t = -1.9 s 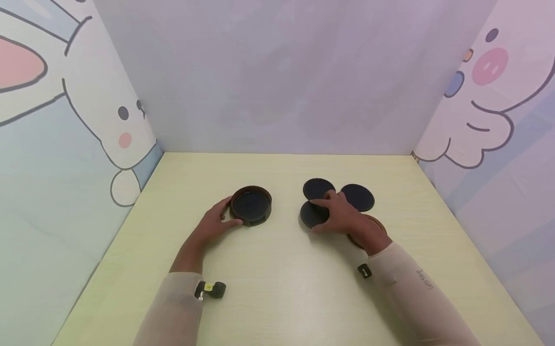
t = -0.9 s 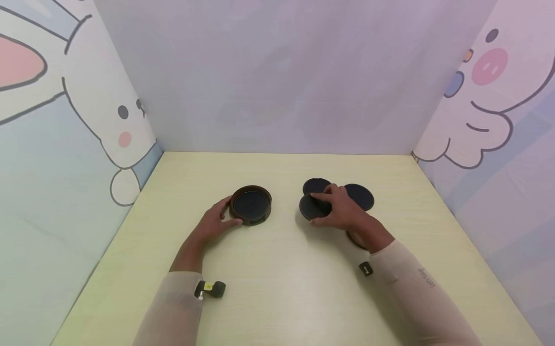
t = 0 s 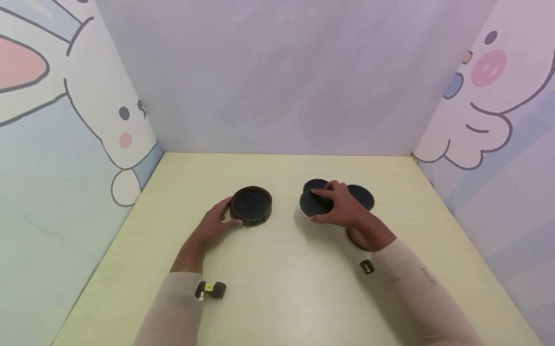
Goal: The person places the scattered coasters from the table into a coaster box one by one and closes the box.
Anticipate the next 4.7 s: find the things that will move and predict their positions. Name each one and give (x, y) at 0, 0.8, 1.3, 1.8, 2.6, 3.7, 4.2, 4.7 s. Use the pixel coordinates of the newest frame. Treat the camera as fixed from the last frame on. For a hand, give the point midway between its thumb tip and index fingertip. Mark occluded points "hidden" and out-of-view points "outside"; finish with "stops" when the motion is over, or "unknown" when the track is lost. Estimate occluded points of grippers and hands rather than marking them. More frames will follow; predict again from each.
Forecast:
black round coaster: (317, 203) (312, 196) (305, 194) (293, 193) (275, 194) (254, 200) (249, 201) (250, 204)
right hand: (312, 206) (308, 199) (300, 197) (288, 196) (268, 197) (247, 201) (243, 204) (242, 205)

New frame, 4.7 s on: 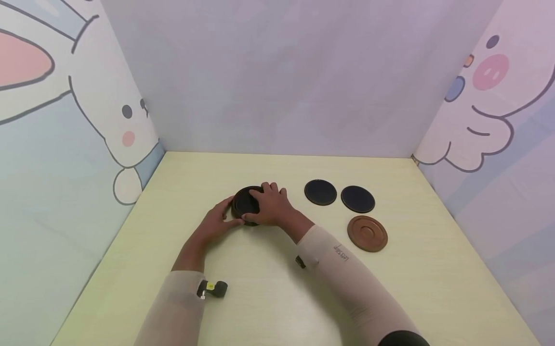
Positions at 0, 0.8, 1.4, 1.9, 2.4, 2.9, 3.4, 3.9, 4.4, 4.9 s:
right hand: (245, 205) (247, 202) (260, 192) (275, 188) (290, 187) (301, 187) (309, 189) (311, 190) stops

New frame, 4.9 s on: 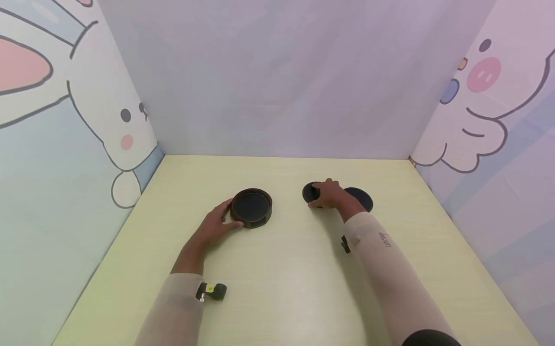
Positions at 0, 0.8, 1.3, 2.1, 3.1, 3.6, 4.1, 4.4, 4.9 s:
black round coaster: (318, 194) (317, 193) (314, 192) (305, 189) (278, 194) (265, 198) (255, 202) (252, 203) (251, 204)
right hand: (312, 195) (311, 194) (309, 190) (300, 189) (272, 197) (258, 202) (249, 204) (246, 205) (244, 207)

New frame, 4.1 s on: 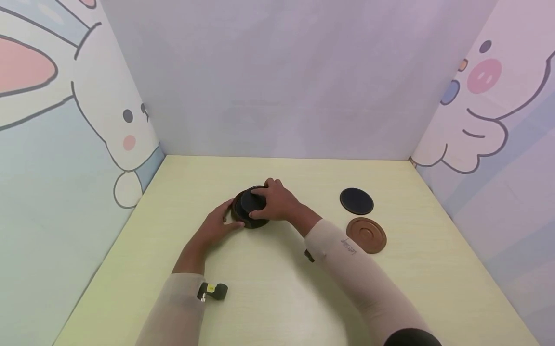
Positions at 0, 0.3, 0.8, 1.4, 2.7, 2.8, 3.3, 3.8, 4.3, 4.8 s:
right hand: (249, 204) (246, 206) (245, 207) (245, 207) (274, 190) (280, 188) (302, 187) (317, 184) (332, 185) (341, 192)

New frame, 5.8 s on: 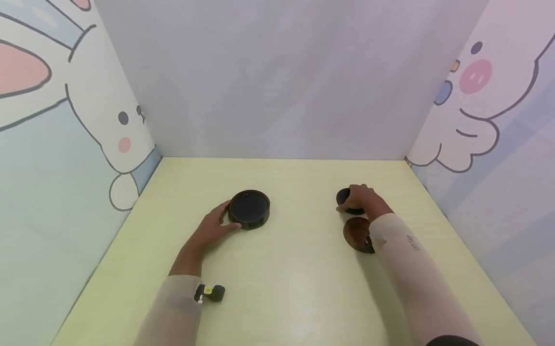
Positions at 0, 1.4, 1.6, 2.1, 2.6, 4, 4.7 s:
black round coaster: (352, 201) (347, 199) (346, 198) (341, 195) (325, 193) (274, 193) (257, 197)
right hand: (346, 202) (342, 196) (341, 195) (336, 191) (320, 190) (267, 192) (249, 198)

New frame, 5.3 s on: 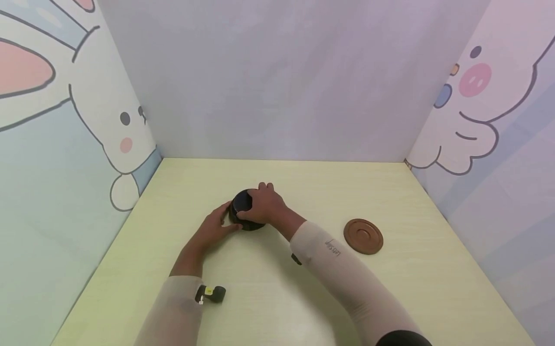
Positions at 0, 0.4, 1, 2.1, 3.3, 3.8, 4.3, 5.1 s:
right hand: (242, 205) (240, 208) (241, 209) (249, 204) (288, 204) (306, 206) (326, 211) (348, 231)

